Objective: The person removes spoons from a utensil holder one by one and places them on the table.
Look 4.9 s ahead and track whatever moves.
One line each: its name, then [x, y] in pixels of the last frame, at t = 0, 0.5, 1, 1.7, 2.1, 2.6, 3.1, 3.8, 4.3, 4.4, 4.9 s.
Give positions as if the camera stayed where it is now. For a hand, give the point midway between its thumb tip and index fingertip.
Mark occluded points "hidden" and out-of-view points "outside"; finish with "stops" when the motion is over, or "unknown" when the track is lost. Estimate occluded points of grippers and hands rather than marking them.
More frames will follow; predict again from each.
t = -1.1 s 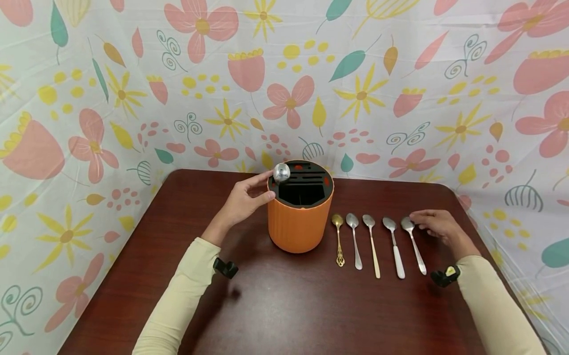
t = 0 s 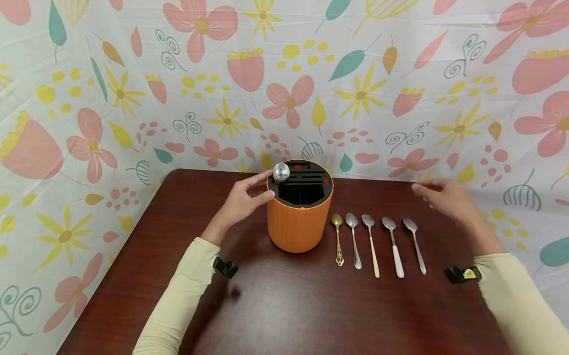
long silver spoon with round bowl: [281, 176] [281, 176] [281, 176] [281, 176] [281, 176] [280, 174] [279, 175] [283, 174] [289, 169] [290, 167] [292, 159]
right hand: [422, 186] [394, 161] [350, 148] [302, 162] [297, 167] [292, 174] [293, 174] [298, 171] [303, 159] [304, 157] [308, 139]

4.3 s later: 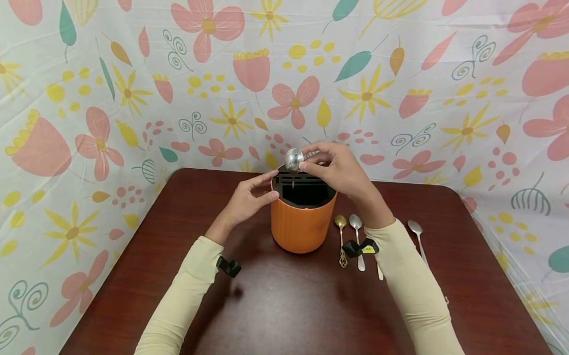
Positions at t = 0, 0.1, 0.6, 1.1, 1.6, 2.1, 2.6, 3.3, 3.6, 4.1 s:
long silver spoon with round bowl: [293, 170] [295, 168] [296, 160] [306, 141] [327, 131] [366, 130] [394, 151] [412, 185] [423, 201] [434, 221]
right hand: [308, 160] [309, 158] [314, 140] [324, 119] [350, 105] [389, 101] [414, 119] [429, 155] [437, 170] [446, 193]

